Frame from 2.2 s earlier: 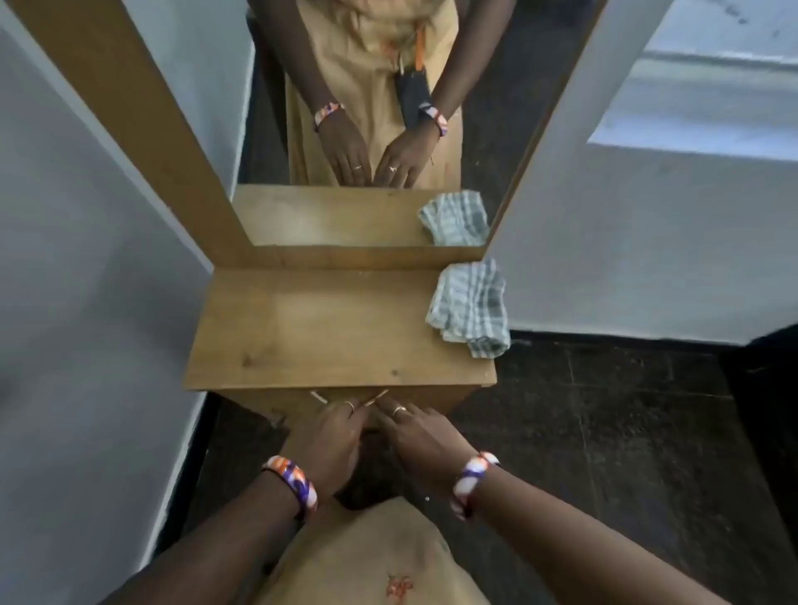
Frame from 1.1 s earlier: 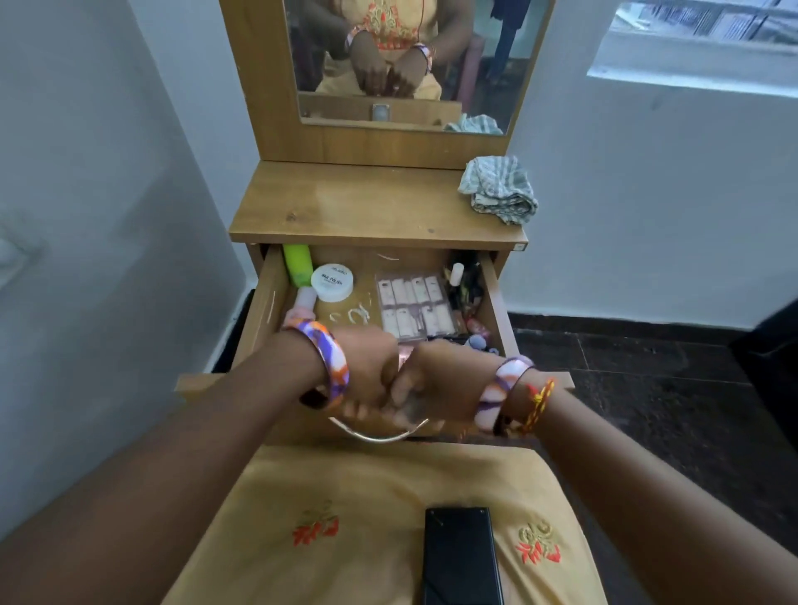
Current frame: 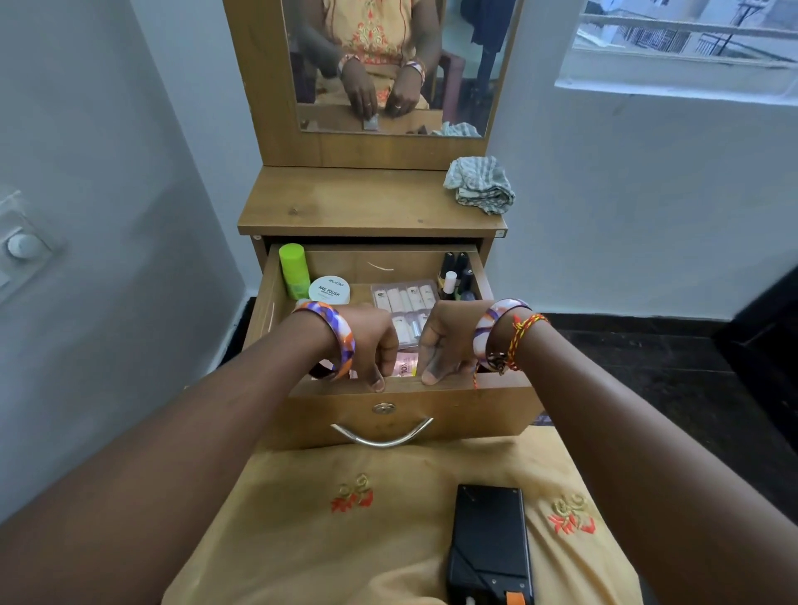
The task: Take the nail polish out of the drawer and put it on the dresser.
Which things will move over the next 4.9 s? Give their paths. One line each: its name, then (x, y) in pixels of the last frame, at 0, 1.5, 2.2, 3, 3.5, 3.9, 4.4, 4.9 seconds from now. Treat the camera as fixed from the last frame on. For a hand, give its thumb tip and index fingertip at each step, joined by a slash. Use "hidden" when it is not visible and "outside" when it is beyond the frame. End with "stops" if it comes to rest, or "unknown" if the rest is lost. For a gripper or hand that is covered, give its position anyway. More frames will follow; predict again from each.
black cosmetic tube: hidden hidden (431, 330) (357, 205) (294, 158) (300, 146) (298, 141) (300, 138)
clear nail polish with silver cap: hidden hidden (464, 351) (410, 242) (332, 168) (318, 149) stops
left hand: (388, 380)/(389, 369) (454, 346)/(444, 338) (432, 328)/(409, 329) (352, 201)/(360, 226) (297, 158)/(286, 172) (302, 150)/(292, 158) (298, 155)/(290, 152) (419, 270)/(417, 270)
right hand: (417, 371)/(414, 368) (471, 346)/(446, 340) (461, 345)/(446, 336) (417, 212)/(428, 234) (324, 157)/(334, 161) (312, 159)/(322, 142) unknown

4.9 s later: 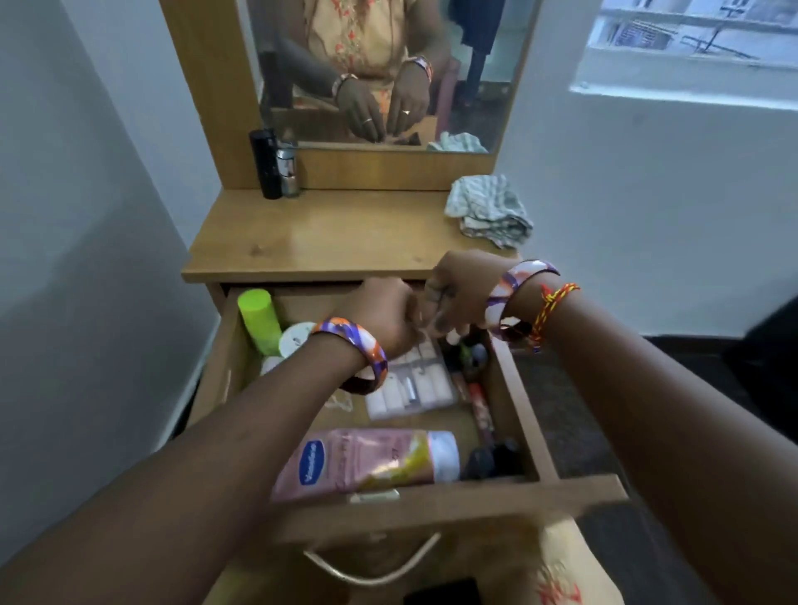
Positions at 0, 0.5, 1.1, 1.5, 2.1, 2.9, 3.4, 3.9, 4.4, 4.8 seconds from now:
clear nail polish with black cap: (480, 462) (451, 385) (415, 292) (270, 184) (267, 185) (271, 188) (271, 188) (271, 188) hidden hidden
dark nail polish with blue-white label: (506, 457) (504, 454) (447, 303) (312, 197) (287, 192) (289, 191) (289, 191) (289, 191) (289, 191) hidden
dark nail polish with white cap: (454, 340) (454, 340) (454, 340) (454, 340) hidden hidden hidden (417, 298) (251, 193) (253, 199)
green nail polish: hidden hidden hidden hidden hidden hidden hidden (469, 313) (306, 197) (285, 204)
left hand: (418, 327)/(415, 326) (497, 458)/(488, 441) (418, 285)/(421, 265) (278, 173)/(264, 143) (275, 174)/(256, 147) (460, 359)/(460, 333) (448, 332)/(452, 326) (409, 280)/(417, 269) (256, 173)/(247, 157) (255, 165)/(243, 161)
right hand: (436, 326)/(434, 323) (502, 447)/(487, 422) (446, 271)/(442, 275) (314, 169)/(318, 172) (281, 166)/(292, 161) (494, 351)/(483, 329) (480, 319)/(464, 311) (482, 271)/(458, 269) (304, 155)/(307, 150) (258, 156)/(278, 156)

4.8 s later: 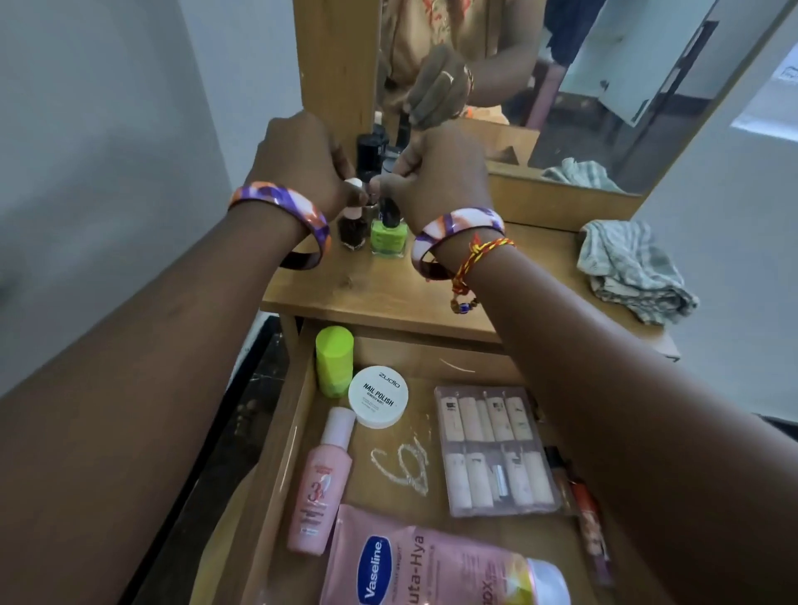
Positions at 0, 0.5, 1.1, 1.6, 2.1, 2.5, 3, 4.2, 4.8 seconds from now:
yellow nail polish with black cap: (558, 399) (558, 399) (567, 407) (556, 404) (504, 317) (360, 249) (351, 251) (350, 244) (350, 244)
beige nail polish with black cap: (581, 400) (581, 400) (585, 411) (582, 410) (556, 332) (410, 252) (392, 252) (392, 243) (392, 243)
small pink nail polish with dark cap: (593, 463) (593, 463) (593, 463) (593, 463) (593, 463) (593, 463) (593, 463) (606, 467) (634, 416)
left hand: (364, 179)/(348, 171) (425, 217)/(412, 201) (556, 392)/(570, 374) (550, 374)/(563, 366) (523, 271)/(506, 257) (386, 205)/(355, 201) (374, 211)/(342, 202) (571, 503)/(557, 453) (575, 443)/(597, 428)
right hand: (371, 169)/(391, 171) (444, 197)/(461, 203) (615, 387)/(589, 377) (613, 392)/(585, 374) (582, 280)/(581, 266) (413, 197)/(424, 192) (374, 199)/(394, 183) (601, 455)/(601, 433) (654, 386)/(626, 383)

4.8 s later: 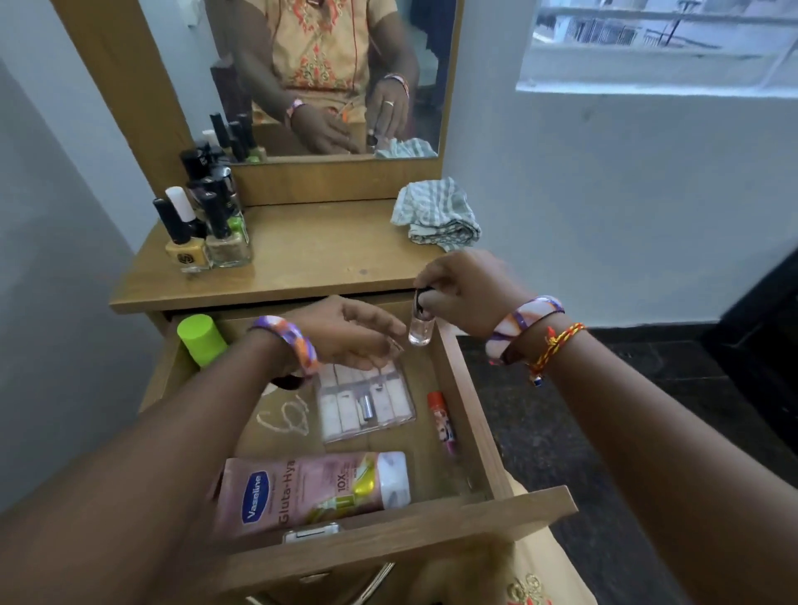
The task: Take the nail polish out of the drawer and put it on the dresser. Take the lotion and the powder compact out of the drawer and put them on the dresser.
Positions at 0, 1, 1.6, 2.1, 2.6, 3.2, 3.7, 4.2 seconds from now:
slim brown lip gloss tube: hidden (296, 238) (306, 211) (317, 181) stops
small pink nail polish with dark cap: (421, 318) (321, 228) (327, 205) (337, 182) stops
red and pink lip balm tube: (443, 423) (443, 423) (443, 423) (443, 423) (443, 423) hidden hidden (299, 409)
left hand: (389, 352)/(406, 337) (296, 229)/(287, 212) (303, 226)/(306, 219) (313, 203)/(309, 192) (343, 232)/(350, 228) (384, 408)/(374, 392) (256, 393)/(246, 380) (224, 423)/(223, 407)
right hand: (427, 292)/(417, 297) (314, 206)/(315, 178) (321, 225)/(333, 210) (336, 202)/(347, 191) (379, 258)/(372, 250) (436, 401)/(433, 389) (407, 426)/(397, 385) (288, 442)/(279, 385)

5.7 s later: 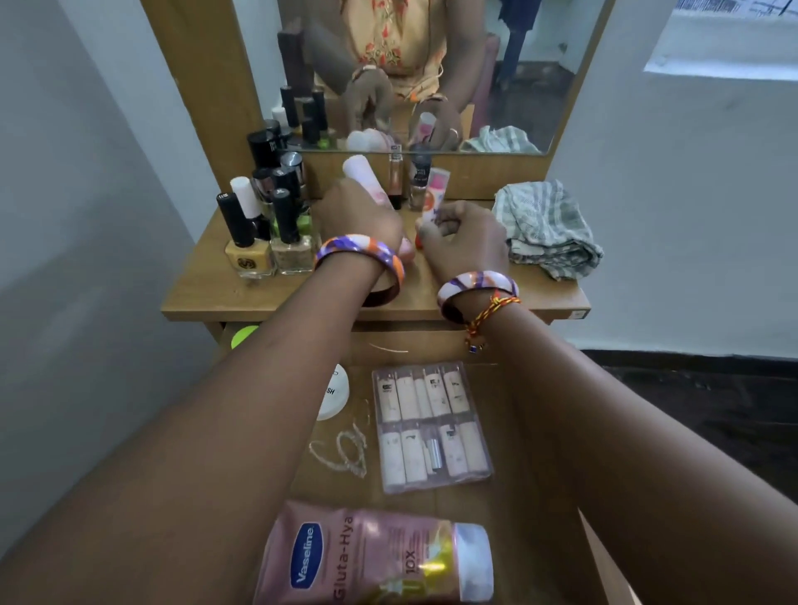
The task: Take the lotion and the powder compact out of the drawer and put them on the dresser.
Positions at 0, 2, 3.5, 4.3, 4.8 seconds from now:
red and pink lip balm tube: (433, 200) (357, 174) (350, 176) stops
small pink bottle: (375, 200) (317, 201) (324, 217) stops
lime green bottle: (244, 337) (244, 337) (261, 350) (399, 194) (380, 176)
round white jar: (332, 390) (332, 390) (305, 395) (432, 246) (420, 221)
left hand: (373, 207)/(373, 211) (359, 245)/(358, 228) (271, 358)/(250, 317) (396, 192)/(385, 149) (374, 181)/(354, 133)
right hand: (425, 216)/(429, 209) (383, 253)/(383, 252) (279, 423)/(295, 374) (421, 259)/(432, 241) (435, 233)/(431, 211)

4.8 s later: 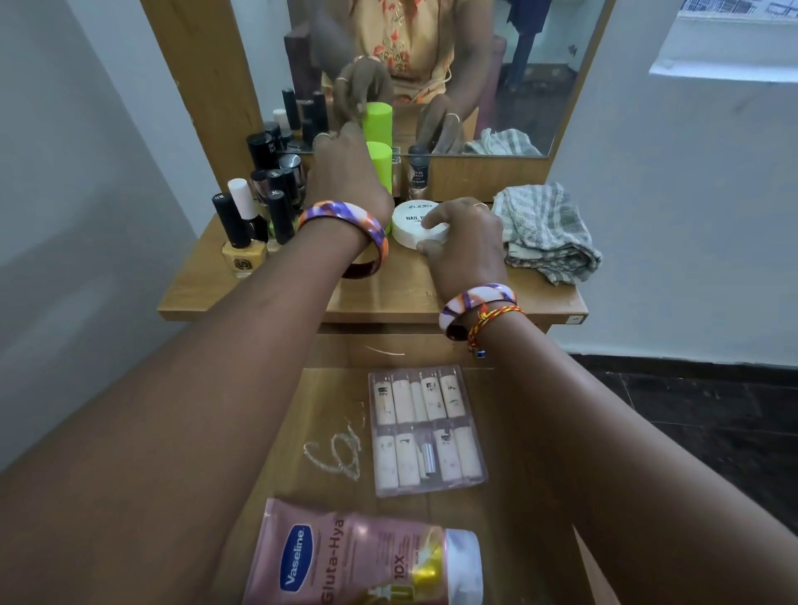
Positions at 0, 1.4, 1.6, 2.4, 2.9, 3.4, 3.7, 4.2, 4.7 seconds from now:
lime green bottle: (378, 178) (366, 201) stops
pink Vaseline lotion tube: (362, 559) (412, 479) (472, 359) (469, 245) (476, 257) stops
clear plastic box of false nails: (425, 429) (425, 429) (425, 429) (425, 429) (425, 429) (421, 419) (421, 415) (381, 395) (387, 308)
left hand: (371, 184)/(352, 136) (404, 410)/(404, 372) (436, 319)/(415, 221) (474, 298)/(458, 252) (446, 311)/(423, 303) (399, 437)/(376, 433) (392, 441)/(376, 434) (321, 461)/(330, 420) (330, 327)/(333, 330)
right hand: (432, 235)/(428, 214) (488, 513)/(504, 464) (504, 396)/(523, 413) (490, 251)/(494, 271) (551, 280)/(552, 313) (453, 460)/(466, 444) (462, 442)/(472, 429) (437, 479)/(459, 472) (423, 381)/(441, 365)

